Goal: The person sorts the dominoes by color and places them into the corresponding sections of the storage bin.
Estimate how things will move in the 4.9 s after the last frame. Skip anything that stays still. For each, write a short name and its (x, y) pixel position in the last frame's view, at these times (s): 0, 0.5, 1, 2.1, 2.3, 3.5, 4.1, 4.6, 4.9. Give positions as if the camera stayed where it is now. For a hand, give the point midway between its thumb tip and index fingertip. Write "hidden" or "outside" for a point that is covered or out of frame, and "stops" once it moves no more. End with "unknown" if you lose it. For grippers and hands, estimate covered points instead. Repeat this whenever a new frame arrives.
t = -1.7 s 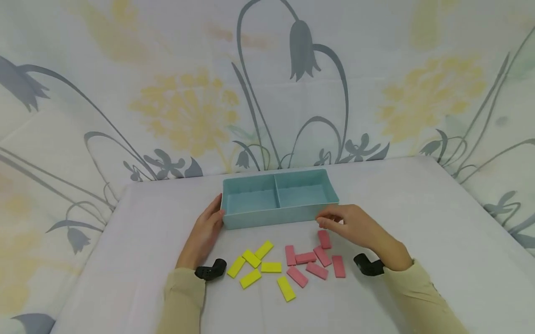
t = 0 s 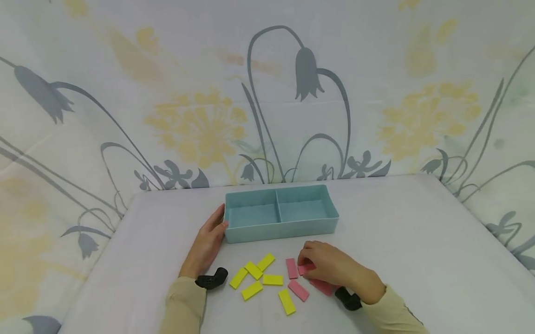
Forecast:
pink domino: (305, 269) (301, 264) (300, 253) (302, 225) (304, 221) (315, 208) (315, 213) stops
right hand: (303, 270) (298, 262) (297, 253) (306, 227) (310, 224) (319, 216) (317, 217) (321, 217) (325, 216)

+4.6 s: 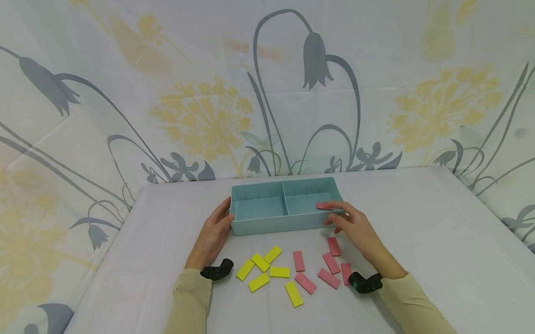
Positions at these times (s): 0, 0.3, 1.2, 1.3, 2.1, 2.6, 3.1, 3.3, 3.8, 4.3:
pink domino: (334, 246) (334, 246) (334, 246) (334, 246) (333, 246) (334, 249) (333, 248) (334, 247) (330, 241) (327, 234)
right hand: (329, 209) (334, 209) (330, 224) (330, 227) (330, 247) (335, 249) (334, 248) (335, 248) (331, 242) (328, 236)

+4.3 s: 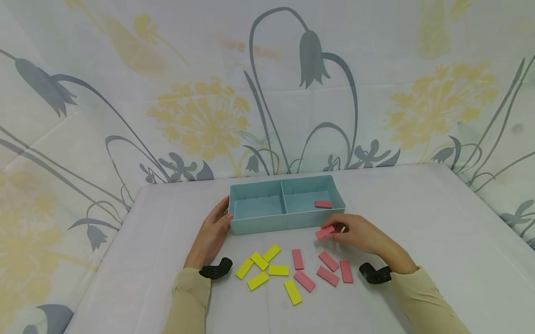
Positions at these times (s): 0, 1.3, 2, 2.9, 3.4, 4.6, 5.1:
pink domino: (325, 232) (329, 198) (324, 203) stops
right hand: (327, 234) (334, 208) (333, 209) (335, 210) (329, 227) (326, 258) (323, 261)

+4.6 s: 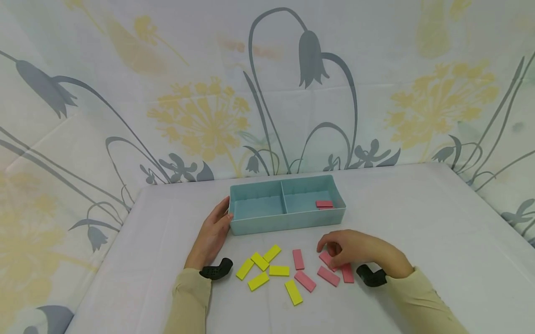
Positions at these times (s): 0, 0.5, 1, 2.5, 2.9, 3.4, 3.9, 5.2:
pink domino: (327, 259) (325, 260) (326, 261) (324, 216) (327, 204) (328, 200) (321, 195) (311, 197)
right hand: (326, 258) (324, 261) (325, 258) (326, 213) (332, 204) (332, 203) (326, 206) (329, 212)

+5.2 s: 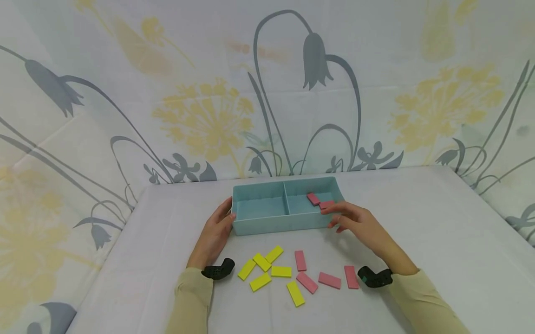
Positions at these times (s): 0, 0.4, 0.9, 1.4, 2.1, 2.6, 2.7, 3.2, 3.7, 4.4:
pink domino: (351, 277) (351, 277) (351, 277) (351, 277) (348, 284) (347, 287) (347, 287) (339, 277) (333, 266) (340, 268)
right hand: (332, 214) (331, 229) (336, 249) (342, 255) (342, 266) (338, 272) (338, 271) (334, 264) (333, 254) (332, 259)

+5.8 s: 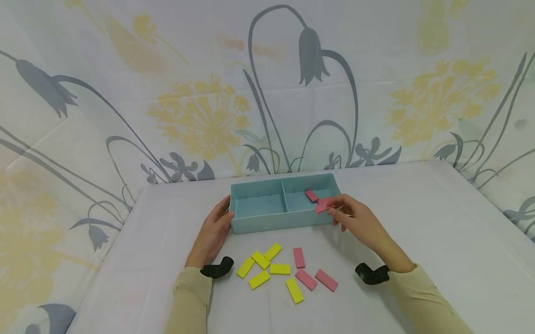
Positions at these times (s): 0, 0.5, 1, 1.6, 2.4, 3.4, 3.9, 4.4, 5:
pink domino: (325, 206) (322, 200) (318, 204) (303, 206) stops
right hand: (329, 209) (328, 206) (325, 209) (326, 210) (323, 220) (319, 257) (319, 272) (318, 278) (321, 274)

